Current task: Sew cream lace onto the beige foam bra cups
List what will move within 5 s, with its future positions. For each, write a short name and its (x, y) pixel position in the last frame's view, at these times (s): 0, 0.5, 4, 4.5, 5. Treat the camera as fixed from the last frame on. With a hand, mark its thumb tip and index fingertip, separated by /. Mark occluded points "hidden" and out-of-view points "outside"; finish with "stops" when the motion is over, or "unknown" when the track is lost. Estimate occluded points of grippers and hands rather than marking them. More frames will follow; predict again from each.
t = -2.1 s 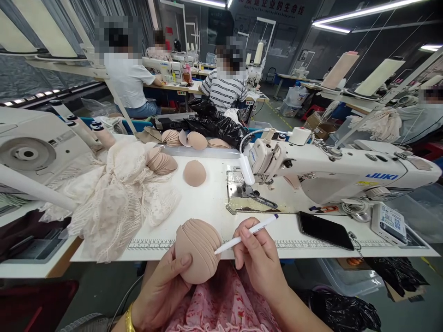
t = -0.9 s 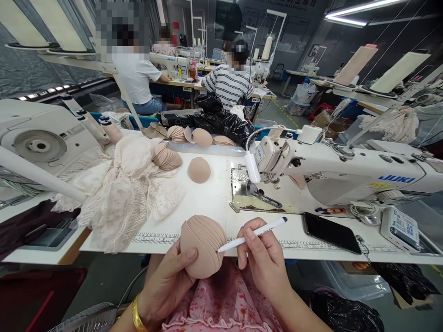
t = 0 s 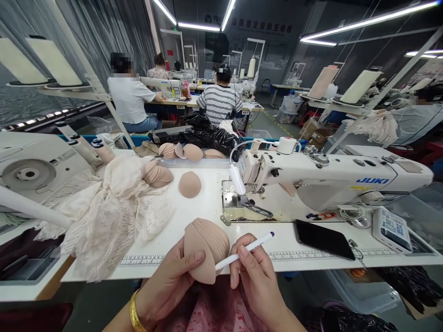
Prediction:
stack of beige foam bra cups: (206, 249) (185, 173) (196, 175) stops
white marker pen: (244, 251) (289, 241) hidden hidden hidden
black-handled scissors: (256, 209) (256, 209) (256, 209) (256, 209) (247, 218)
left hand: (206, 248)/(214, 229) (212, 178)/(201, 169) (133, 207)/(127, 200) (104, 182)/(96, 177) outside
right hand: (242, 243)/(235, 255) (289, 235)/(278, 240) unknown

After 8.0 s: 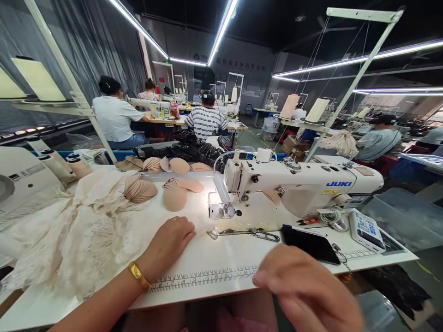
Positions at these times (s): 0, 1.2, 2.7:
cream lace piece: hidden (225, 257) (211, 249)
left hand: (195, 228)/(192, 239) (226, 228)/(223, 231) (139, 169)/(133, 167)

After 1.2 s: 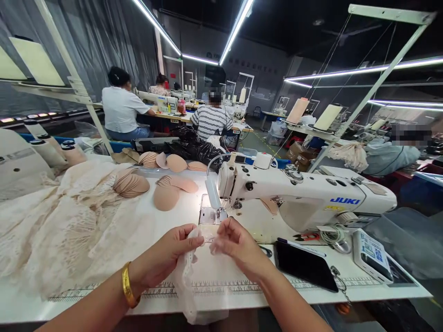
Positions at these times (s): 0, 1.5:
cream lace piece: (204, 275) (195, 259)
left hand: (210, 242)/(208, 243) (130, 164)/(125, 161)
right hand: (216, 239)/(220, 235) (212, 235)/(211, 245)

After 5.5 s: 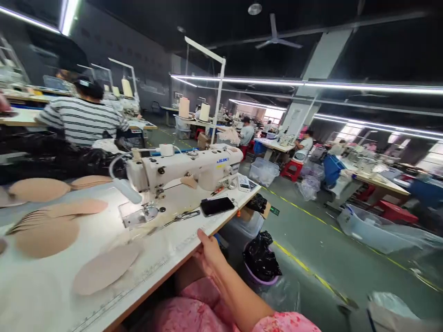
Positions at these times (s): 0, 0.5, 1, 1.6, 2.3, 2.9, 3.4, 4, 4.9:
cream lace piece: (121, 258) (121, 258) (121, 258) (135, 256) (135, 238) (136, 222) (146, 230) (151, 229) (152, 227)
single beige foam bra cup: (107, 268) (107, 268) (107, 268) (94, 253) (127, 244) (128, 222) (147, 230) (153, 227) (153, 227)

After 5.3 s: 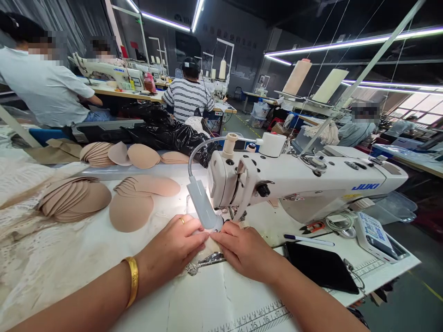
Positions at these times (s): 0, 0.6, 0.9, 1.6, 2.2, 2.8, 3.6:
cream lace piece: (206, 247) (203, 248) (204, 248) (200, 244) (148, 310) outside outside
single beige foam bra cup: (208, 243) (208, 242) (208, 242) (205, 239) (172, 302) outside outside
left hand: (201, 238)/(209, 241) (204, 230)/(204, 236) (204, 231)/(205, 236) (194, 222)/(200, 228) outside/(201, 329) (169, 317)/(178, 289) (179, 305)/(195, 292)
right hand: (225, 243)/(213, 242) (225, 237)/(212, 233) (226, 239)/(212, 235) (225, 235)/(217, 237) (191, 316)/(204, 268) outside/(218, 285) outside/(227, 268)

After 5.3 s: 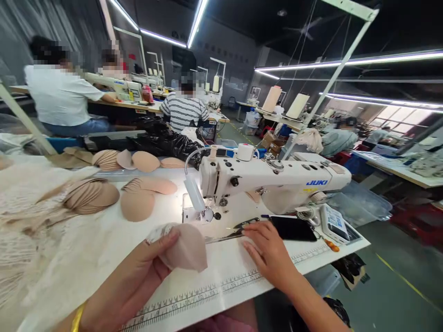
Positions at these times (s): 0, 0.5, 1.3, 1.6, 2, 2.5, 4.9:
cream lace piece: (172, 242) (184, 278) (205, 257) (203, 260) (203, 260) (203, 251) (196, 230)
single beige foam bra cup: (186, 247) (194, 248) (199, 234) (199, 234) (198, 233) (201, 228) (195, 226)
black-handled scissors: (239, 231) (247, 220) stops
left hand: (181, 230)/(181, 220) (183, 275)/(175, 285) (194, 241)/(190, 252) (192, 246)/(188, 255) (187, 247)/(187, 258) (184, 236)/(183, 246) (193, 236)/(197, 231)
right hand: (240, 243)/(234, 236) (202, 236)/(203, 248) (215, 223)/(206, 228) (214, 224)/(205, 229) (215, 224)/(204, 227) (216, 224)/(203, 225) (209, 231)/(197, 225)

